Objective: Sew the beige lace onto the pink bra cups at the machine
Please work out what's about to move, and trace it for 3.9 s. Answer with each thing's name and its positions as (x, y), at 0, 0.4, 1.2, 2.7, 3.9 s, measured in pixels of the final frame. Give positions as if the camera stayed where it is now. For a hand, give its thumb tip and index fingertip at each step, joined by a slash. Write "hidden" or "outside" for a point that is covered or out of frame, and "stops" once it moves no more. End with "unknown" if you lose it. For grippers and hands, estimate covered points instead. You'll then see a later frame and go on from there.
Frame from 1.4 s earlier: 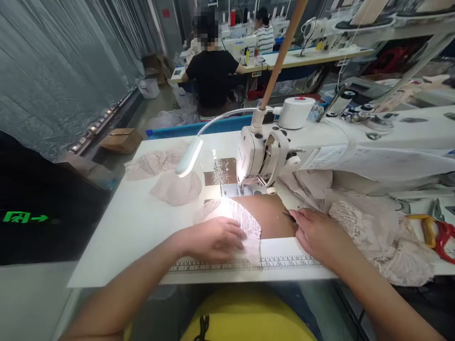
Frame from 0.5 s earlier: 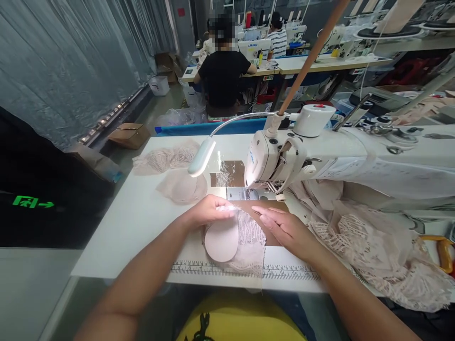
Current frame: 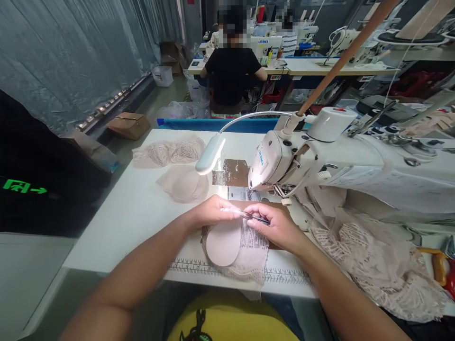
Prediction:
pink bra cup with lace: (235, 246) (234, 248) (232, 257) (241, 254) (239, 263)
left hand: (242, 217)/(245, 217) (240, 219)/(244, 221) (243, 227)/(230, 230) (208, 203)/(199, 210) (246, 231)/(249, 231)
right hand: (250, 221)/(243, 214) (245, 217)/(241, 217) (243, 219)/(240, 220) (256, 218)/(249, 218) (248, 230)/(245, 228)

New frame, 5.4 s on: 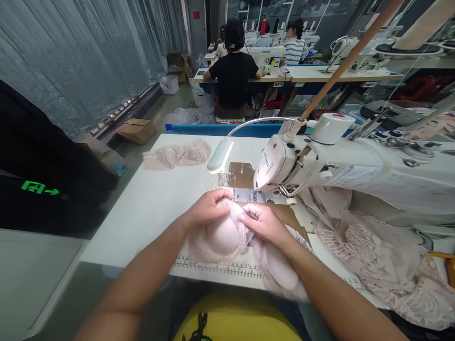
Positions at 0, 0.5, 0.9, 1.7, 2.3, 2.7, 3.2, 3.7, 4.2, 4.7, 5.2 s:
small black thread snips: (247, 213) (251, 216) (254, 217) (251, 216) (250, 216) (247, 215) (244, 214) (245, 216) (246, 212) (290, 236) (242, 216)
pink bra cup with lace: (282, 265) (282, 265) (282, 265) (282, 265) (282, 265) (282, 265) (282, 265) (282, 265) (282, 265) (280, 265) (219, 234)
pink bra cup with lace: (221, 236) (222, 240) (225, 242) (230, 247) (223, 241) (223, 240) (224, 240) (223, 243) (223, 247) (219, 252) (191, 252)
left hand: (233, 209)/(235, 203) (242, 216)/(238, 219) (243, 218)/(235, 223) (226, 231)/(228, 222) (236, 220)/(236, 213) (241, 217)/(241, 221) (244, 216)/(237, 221) (245, 220)/(231, 224) (244, 226)/(234, 228) (221, 231)/(237, 207) (193, 233)/(196, 234)
right hand: (238, 213)/(246, 223) (251, 208)/(243, 204) (245, 218)/(239, 212) (244, 216)/(247, 220) (239, 216)/(243, 223) (250, 209)/(243, 207) (243, 216)/(240, 215) (243, 218)/(241, 217) (250, 216)/(248, 215) (280, 237)/(282, 239) (236, 214)/(232, 222)

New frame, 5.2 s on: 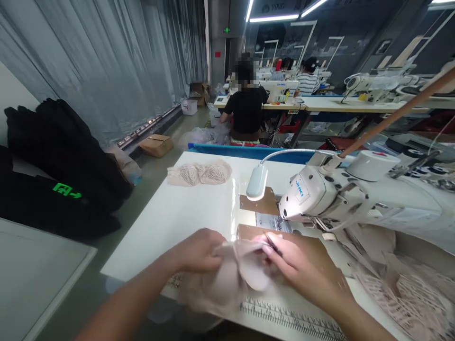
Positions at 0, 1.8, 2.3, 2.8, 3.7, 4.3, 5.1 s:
small black thread snips: (273, 246) outside outside outside hidden hidden (316, 271)
pink bra cup with lace: hidden hidden outside hidden hidden (246, 274) (247, 275)
pink bra cup with lace: hidden hidden hidden hidden hidden (250, 322) (189, 286)
bundle of beige lace cups: (405, 298) outside outside outside outside stops
left hand: (219, 258)/(221, 260) (242, 216)/(237, 208) (417, 326)/(388, 317) unknown
right hand: (267, 244)/(261, 251) outside outside (424, 336)/(402, 318) (367, 278)/(346, 267) (301, 316)/(270, 280) (311, 276)/(299, 260)

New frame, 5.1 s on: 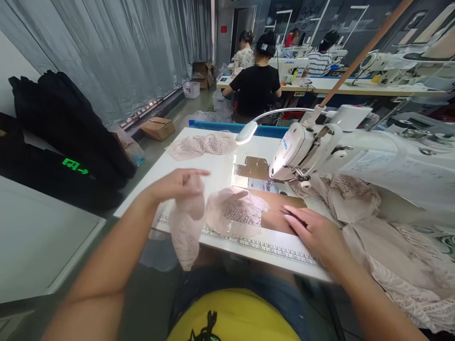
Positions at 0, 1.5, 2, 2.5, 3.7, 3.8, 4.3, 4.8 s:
small black thread snips: (293, 215) (314, 219) stops
pink bra cup with lace: (235, 212) hidden (276, 259) (265, 264) (258, 256) (258, 254) (261, 242) (262, 231)
pink bra cup with lace: (187, 225) (179, 181) stops
left hand: (202, 190)/(206, 174) (211, 220)/(209, 198) (225, 256)/(222, 264) (245, 266)/(259, 234) (248, 223)/(252, 237) (240, 217)/(244, 232) (266, 254)/(269, 226) (248, 217)/(253, 213)

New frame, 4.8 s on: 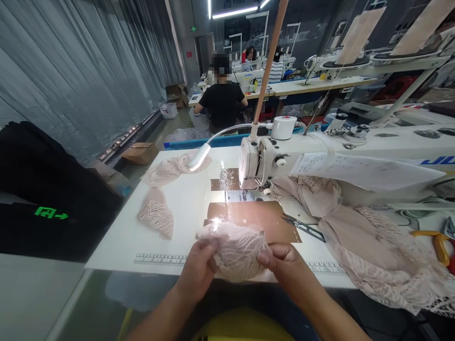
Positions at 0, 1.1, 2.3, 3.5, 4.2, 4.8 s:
pink bra cup with lace: (236, 250) (243, 226) (234, 248) (201, 191) (227, 208) (225, 201)
left hand: (217, 239)/(224, 233) (230, 282)/(222, 290) (233, 228)/(232, 236) (221, 191)/(219, 199) (245, 207)/(248, 210) (243, 201)/(248, 202)
right hand: (259, 256)/(256, 265) (259, 219)/(258, 225) (238, 231)/(240, 231) (265, 208)/(261, 210) (257, 213)/(248, 214) (258, 209)/(247, 203)

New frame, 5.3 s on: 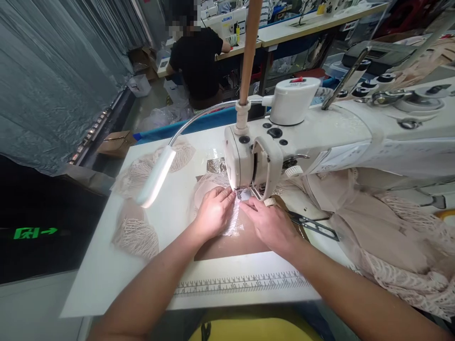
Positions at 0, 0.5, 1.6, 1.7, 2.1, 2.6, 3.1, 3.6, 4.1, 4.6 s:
pink bra cup with lace: (215, 203) (201, 205) (190, 221) (189, 217) (134, 225) stops
pink bra cup with lace: (135, 230) (135, 230) hidden hidden (256, 278) (251, 288) (249, 288) (241, 267) (254, 257) (242, 281)
left hand: (233, 204)/(238, 196) (219, 208)/(217, 196) (192, 243)/(196, 226) (187, 241)/(190, 225) outside/(221, 284) outside/(235, 340) outside/(224, 311) (203, 312)/(202, 265) outside (235, 324)/(234, 302)

